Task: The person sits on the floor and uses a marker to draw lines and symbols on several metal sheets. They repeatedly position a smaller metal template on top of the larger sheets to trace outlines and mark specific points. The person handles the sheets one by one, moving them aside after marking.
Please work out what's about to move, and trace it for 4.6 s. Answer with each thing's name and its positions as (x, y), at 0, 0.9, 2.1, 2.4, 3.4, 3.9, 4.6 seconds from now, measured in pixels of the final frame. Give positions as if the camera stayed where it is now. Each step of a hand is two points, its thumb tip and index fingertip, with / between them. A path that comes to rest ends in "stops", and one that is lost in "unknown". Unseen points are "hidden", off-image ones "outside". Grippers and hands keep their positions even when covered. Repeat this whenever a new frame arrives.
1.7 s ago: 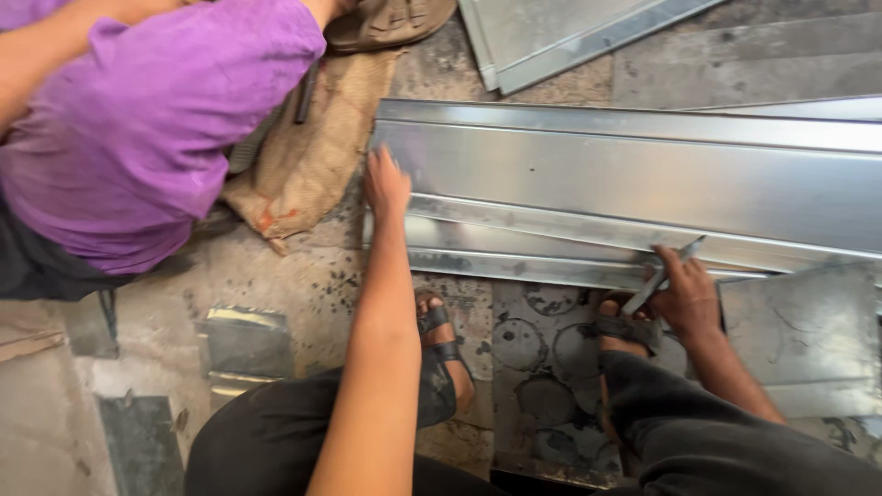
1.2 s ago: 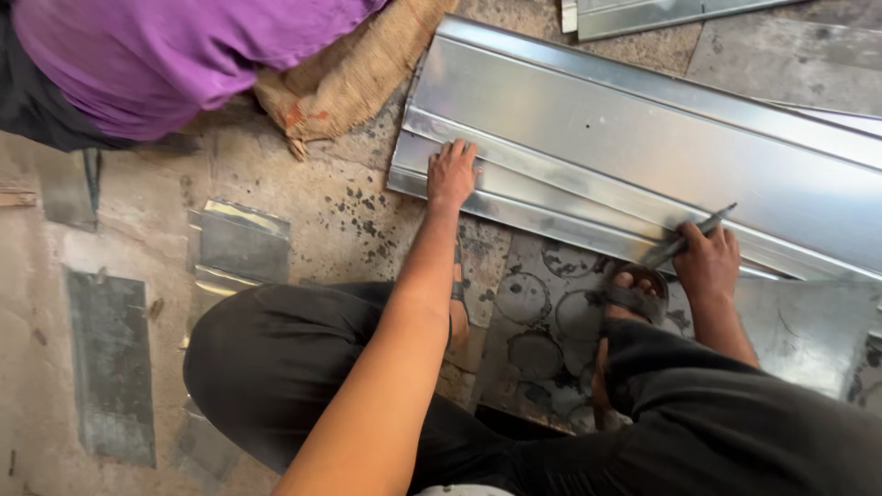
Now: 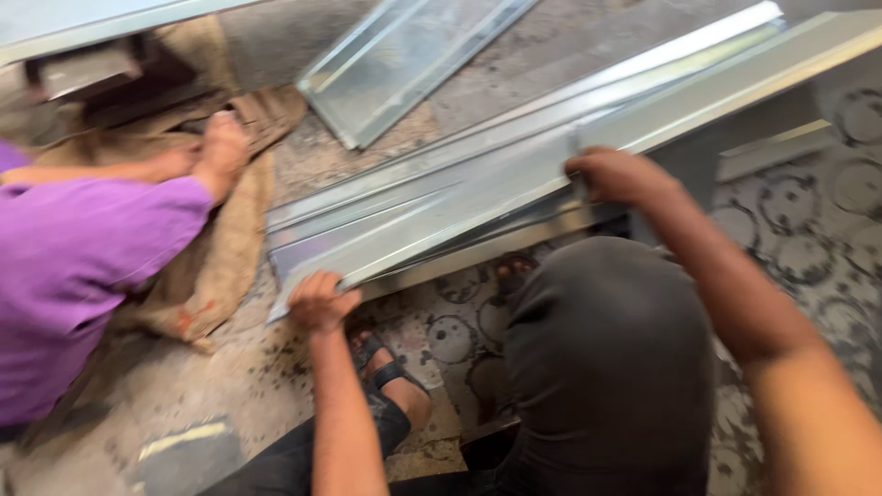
long ribbed metal sheet: (565, 158) (549, 150) (521, 169) (519, 191) (472, 213) (435, 211) (390, 214)
small rectangular metal template: (684, 168) (653, 194) (863, 193) outside (396, 294) (405, 276) (391, 266)
gray marker pen: (580, 163) hidden (851, 290) (734, 296) (415, 312) (448, 293) (439, 279)
left hand: (352, 284)/(339, 280) (358, 280)/(330, 273) (384, 284)/(352, 287) (376, 301)/(357, 301) (366, 327)/(374, 329) (407, 309)/(379, 313) (380, 296)/(361, 292)
right hand: (589, 194)/(571, 178) (629, 258)/(641, 229) (831, 284)/(830, 288) outside (408, 323)/(407, 302) (464, 303)/(422, 274) (444, 293)/(416, 265)

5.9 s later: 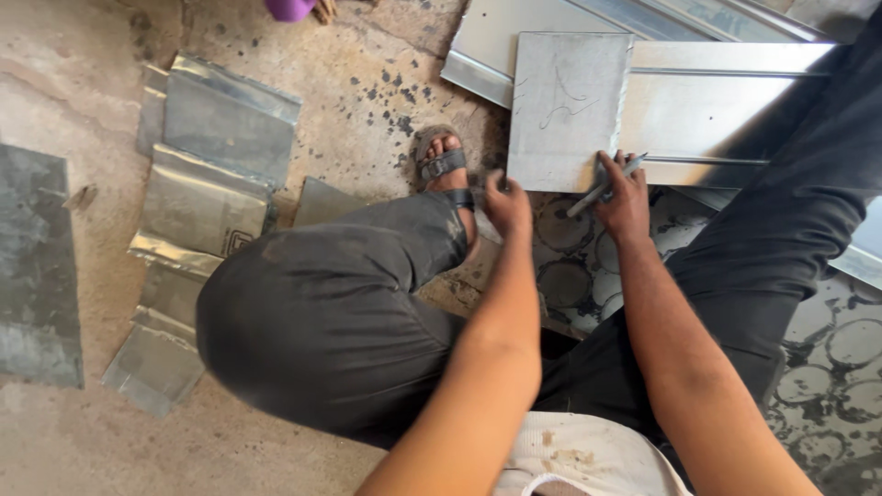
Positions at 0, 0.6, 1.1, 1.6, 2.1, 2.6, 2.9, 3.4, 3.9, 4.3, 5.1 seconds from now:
small rectangular metal template: (569, 112) (563, 115) (562, 115) (563, 119) (560, 121) (566, 126) (564, 126) (554, 123) (560, 117) (557, 112) (557, 108)
gray marker pen: (606, 186) (603, 189) (603, 191) (602, 193) (600, 195) (606, 204) (604, 203) (597, 200) (670, 98) (649, 87) (647, 73)
left hand: (510, 179)/(500, 173) (512, 185)/(495, 180) (510, 186)/(501, 179) (510, 188)/(494, 181) (510, 175)/(481, 164) (547, 104)/(514, 60) (542, 107)/(516, 56) (581, 182)/(595, 101) (585, 173)/(597, 92) (583, 173)/(599, 88) (582, 164)/(594, 78)
right hand: (593, 201)/(602, 153) (597, 197)/(603, 168) (592, 195)/(601, 171) (590, 200)/(599, 176) (590, 201)/(601, 174) (597, 214)/(604, 182) (597, 213)/(604, 181) (604, 214)/(600, 188) (648, 79)/(630, 94) (633, 71)/(634, 69) (626, 63)/(630, 59)

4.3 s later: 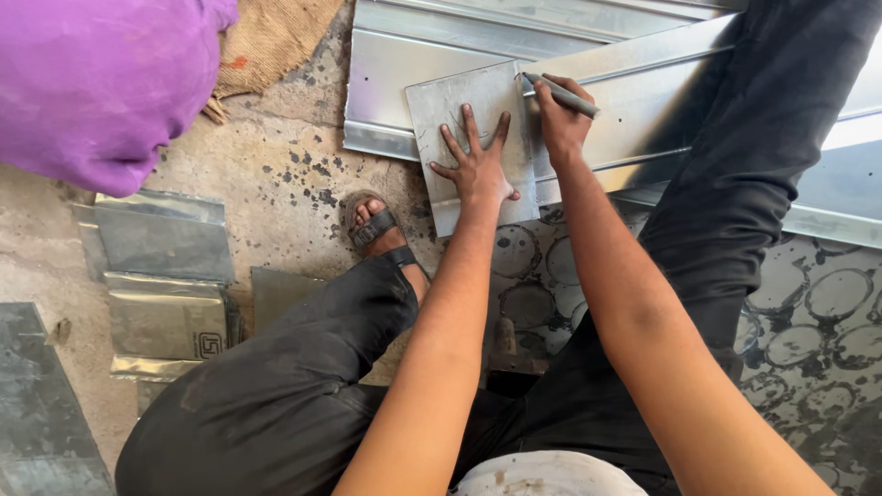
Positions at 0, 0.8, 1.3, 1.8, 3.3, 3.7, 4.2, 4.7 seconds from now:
gray marker pen: (561, 95) (557, 80) (554, 72) (556, 72) (591, 199) (581, 200) (575, 202) (595, 181)
right hand: (539, 84)/(542, 79) (531, 75)/(536, 68) (528, 67)/(532, 60) (535, 62)/(533, 65) (561, 191)/(563, 200) (550, 197)/(555, 203) (546, 201)/(552, 205) (591, 160)/(600, 147)

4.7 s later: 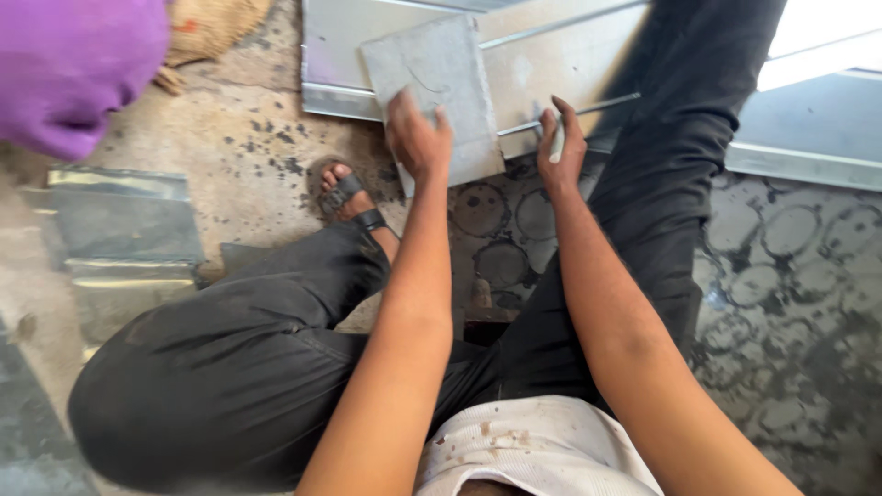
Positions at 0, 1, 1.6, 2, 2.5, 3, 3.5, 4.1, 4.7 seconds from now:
small rectangular metal template: (436, 101) (359, 124) (463, 95) (462, 92) (462, 86) (463, 84) (464, 86) (463, 91) (465, 95)
gray marker pen: (554, 134) (491, 170) (514, 148) (511, 152) (510, 149) (509, 149) (510, 151) stops
left hand: (439, 105)/(401, 82) (341, 155)/(309, 147) (437, 131)/(402, 82) (434, 127)/(409, 75) unknown
right hand: (548, 113)/(555, 101) (470, 174)/(478, 146) (508, 175)/(504, 114) (489, 175)/(499, 122) (487, 172)/(500, 119) (485, 173)/(500, 119) (488, 175)/(500, 120) stops

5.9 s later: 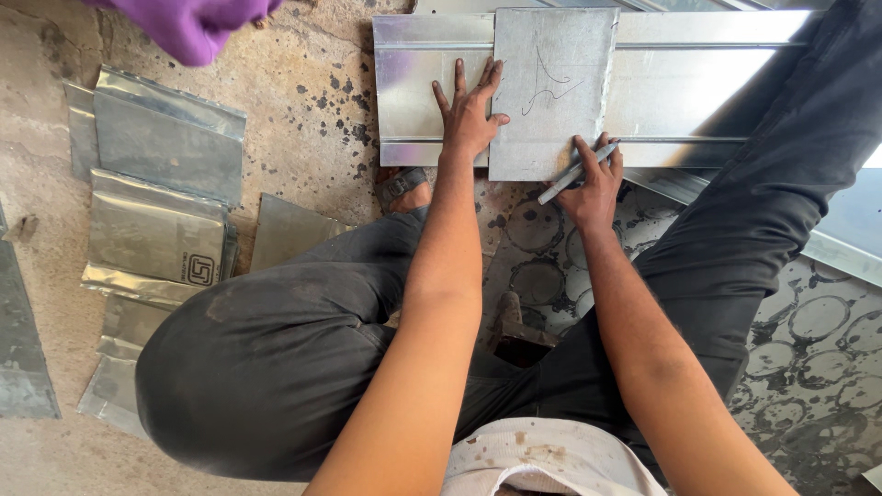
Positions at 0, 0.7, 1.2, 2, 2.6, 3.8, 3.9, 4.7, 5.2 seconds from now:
long ribbed metal sheet: (692, 90) (692, 90) (692, 90) (692, 90) (692, 90) (692, 90) (692, 90) (714, 50) (696, 66)
small rectangular metal template: (551, 94) (528, 90) (527, 95) (533, 91) (533, 94) (538, 100) (538, 99) (559, 65) (520, 84)
gray marker pen: (577, 172) (570, 170) (638, 50) (640, 33) (661, 91) (637, 170) (639, 171) (644, 133) (582, 145)
left hand: (508, 118)/(501, 60) (537, 144)/(568, 77) (535, 120)/(576, 71) (533, 121)/(582, 71) (533, 120)/(585, 72) (550, 153)/(591, 80) (550, 152)/(592, 80) (470, 81)/(445, 50) (357, 121)/(348, 125)
right hand: (546, 190)/(578, 139) (559, 195)/(564, 139) (623, 29)/(618, 20) (618, 18)/(613, 17) (633, 74)/(627, 75) (611, 158)/(609, 163) (612, 158)/(610, 163) (646, 121)/(657, 113) (567, 134)/(598, 134)

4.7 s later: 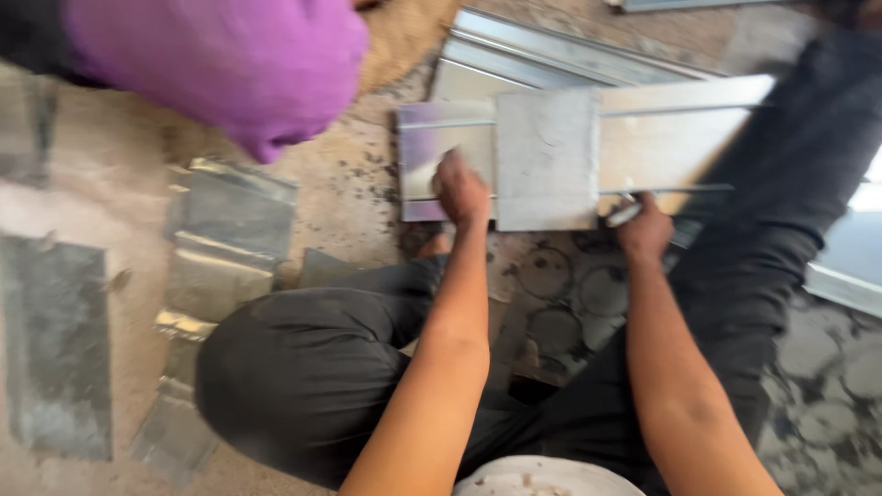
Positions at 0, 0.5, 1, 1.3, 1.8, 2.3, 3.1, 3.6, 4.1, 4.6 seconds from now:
long ribbed metal sheet: (675, 149) (660, 161) (657, 177) (652, 174) (653, 165) stops
small rectangular metal template: (547, 160) (515, 174) (457, 184) (484, 183) (545, 173) (543, 171) (530, 168) (531, 162) (533, 164) (522, 165)
gray marker pen: (623, 212) (570, 221) (532, 246) (553, 242) (582, 234) (585, 234) (570, 231) (572, 227) (573, 227) (603, 200)
left hand: (474, 171)/(454, 149) (383, 201)/(375, 204) (400, 180)/(380, 176) (480, 193)/(433, 166) (502, 215)/(501, 165) (501, 216)/(499, 164) (487, 213)/(486, 160) (490, 208)/(488, 157) (491, 207)/(490, 156) (507, 178)/(483, 125)
right hand: (623, 202)/(632, 196) (556, 212)/(584, 213) (514, 240)/(531, 235) (545, 246)/(552, 228) (587, 233)/(585, 223) (590, 235)/(586, 222) (574, 234)/(570, 215) (573, 232)/(573, 215) (575, 233)/(574, 216) (580, 208)/(599, 191)

